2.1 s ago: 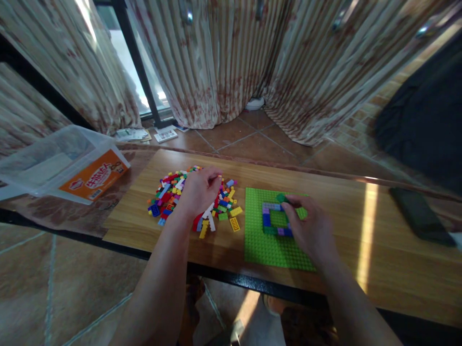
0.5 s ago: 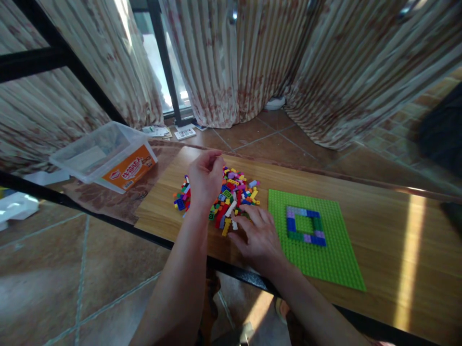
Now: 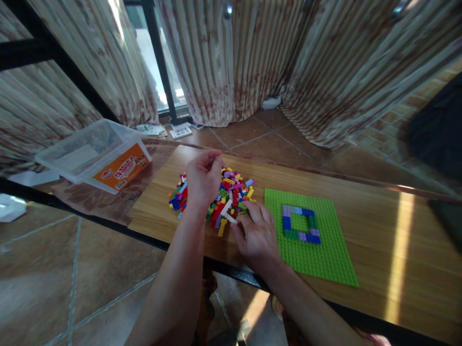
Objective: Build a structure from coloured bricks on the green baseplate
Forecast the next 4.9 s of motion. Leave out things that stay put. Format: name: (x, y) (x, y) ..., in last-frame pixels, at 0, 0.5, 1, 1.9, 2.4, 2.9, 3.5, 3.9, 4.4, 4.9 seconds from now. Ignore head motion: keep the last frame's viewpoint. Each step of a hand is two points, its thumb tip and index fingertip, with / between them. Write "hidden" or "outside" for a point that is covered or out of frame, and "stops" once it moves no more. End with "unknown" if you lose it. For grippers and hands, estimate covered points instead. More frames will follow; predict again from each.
long white brick: (230, 218) (268, 194) (288, 202) (301, 213) (298, 213) (300, 213) (300, 213) (298, 214) stops
left hand: (220, 159)/(223, 154) (266, 194)/(272, 192) (284, 200)/(287, 205) (292, 209)/(297, 209) (290, 210)/(295, 211) (290, 211)/(294, 212) stops
right hand: (235, 224)/(234, 225) (279, 200)/(275, 202) (294, 203)/(288, 198) (304, 217)/(300, 208) (301, 218)/(297, 213) (301, 218)/(296, 211) (301, 220)/(294, 210) (298, 220)/(293, 211) (297, 220)/(293, 212) (297, 219)/(298, 220)

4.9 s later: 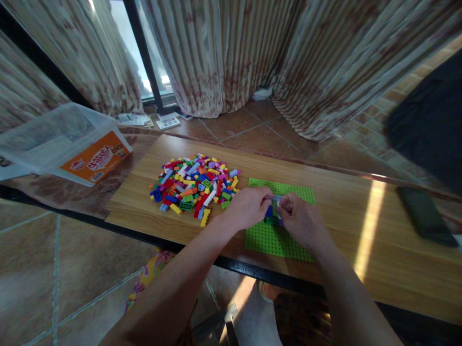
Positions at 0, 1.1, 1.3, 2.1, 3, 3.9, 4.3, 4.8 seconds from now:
long red brick: hidden hidden hidden hidden (227, 173) (271, 192) (281, 199) (283, 209)
left hand: (269, 201)/(273, 202) (268, 203)/(271, 203) (275, 211)/(280, 202) (286, 222)/(285, 206) (234, 173)/(231, 176) (265, 186)/(269, 184) (276, 194)/(281, 191) (263, 192)/(276, 193)
right hand: (279, 208)/(280, 208) (298, 193)/(296, 200) (306, 189)/(302, 196) (298, 190)/(293, 195) (291, 192)/(287, 197) (285, 188)/(278, 198) (281, 196)/(272, 208) (277, 195)/(268, 199)

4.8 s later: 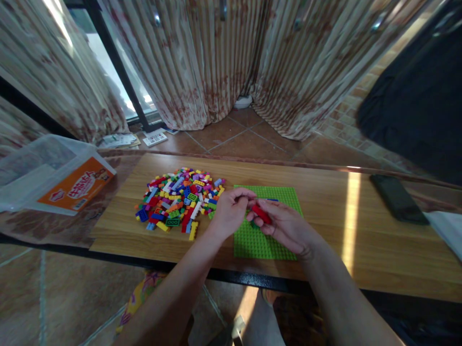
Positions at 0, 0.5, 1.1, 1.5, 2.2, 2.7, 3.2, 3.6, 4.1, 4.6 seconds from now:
long red brick: (261, 214) (264, 203) (256, 205) (272, 206) (267, 208) (267, 209) stops
left hand: (246, 199)/(257, 199) (256, 200)/(261, 196) (257, 197)/(257, 204) (253, 196)/(257, 200) (252, 201)/(257, 203) (252, 202)/(257, 204) (253, 202)/(257, 205) (253, 202)/(257, 203) (281, 240)/(279, 217) (286, 242)/(277, 215)
right hand: (257, 201)/(249, 205) (264, 200)/(261, 191) (257, 204)/(254, 206) (269, 203)/(269, 207) (267, 209)/(267, 208) (268, 208)/(266, 207) (269, 207)/(266, 211) (281, 202)/(277, 201) (282, 199)/(278, 200) (278, 200)/(273, 200)

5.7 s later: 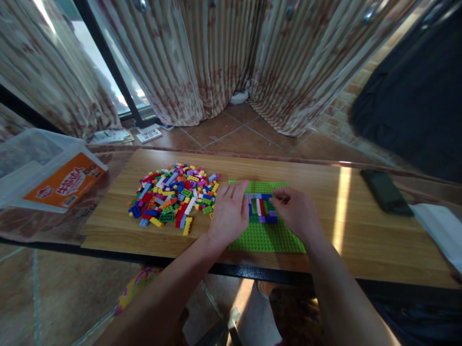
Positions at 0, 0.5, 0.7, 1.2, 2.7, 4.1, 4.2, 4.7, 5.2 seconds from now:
green baseplate with brick structure: (263, 215) (263, 215) (263, 215) (263, 215) (258, 217) (272, 208) (269, 209) (261, 215) (261, 215)
left hand: (246, 201)/(250, 184) (254, 208)/(260, 203) (258, 215)/(265, 212) (257, 216)/(264, 215) (235, 190)/(244, 185) (233, 189)/(242, 186) (231, 187)/(239, 185) (211, 176)/(218, 171) (184, 164)/(190, 163)
right hand: (273, 199)/(271, 195) (266, 209)/(267, 197) (266, 210)/(267, 197) (266, 212)/(266, 198) (257, 205)/(264, 212) (281, 209)/(269, 207) (277, 210)/(266, 208) (280, 192)/(277, 191) (243, 199)/(239, 200)

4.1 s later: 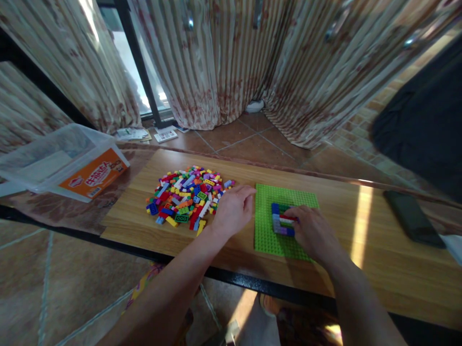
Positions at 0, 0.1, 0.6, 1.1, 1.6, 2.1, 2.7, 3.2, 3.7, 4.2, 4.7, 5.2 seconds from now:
green baseplate with brick structure: (288, 220) (285, 221) (280, 226) stops
small yellow brick: hidden hidden hidden hidden hidden hidden (260, 198) (257, 199) (261, 194) (272, 197) (282, 212) (279, 213)
left hand: (250, 196)/(258, 195) (248, 195)/(256, 193) (228, 181)/(236, 177) (205, 167)/(209, 167) (203, 164)/(206, 174) (207, 166)/(210, 175) (224, 177)/(225, 182) (261, 200)/(261, 202) (261, 197)/(260, 194) (257, 198)/(256, 191) stops
right hand: (295, 222)/(282, 219) (291, 223)/(279, 220) (298, 205)/(294, 203) (259, 208)/(254, 209) (236, 206)/(232, 203) (210, 216)/(209, 208) (260, 198)/(259, 195) (258, 199)/(255, 193) (263, 196)/(260, 196) (274, 197)/(272, 194) (282, 213)/(282, 214) (281, 215)/(278, 215)

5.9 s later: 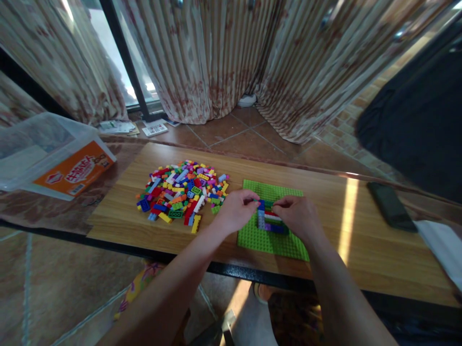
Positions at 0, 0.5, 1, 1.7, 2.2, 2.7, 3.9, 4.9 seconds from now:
small green brick: hidden hidden (258, 206) (258, 199) (258, 193) hidden (278, 198) (271, 209)
left hand: (258, 204)/(261, 203) (258, 208)/(263, 207) (259, 209)/(264, 208) (255, 205)/(262, 204) (258, 196)/(261, 191) (242, 186)/(243, 182) (256, 199)/(259, 196) (267, 215)/(269, 213)
right hand: (276, 208)/(272, 209) (275, 207)/(273, 210) (275, 208)/(272, 210) (280, 202)/(277, 205) (263, 195)/(255, 193) (245, 197)/(239, 198) (276, 202)/(273, 198) (275, 211)/(269, 209)

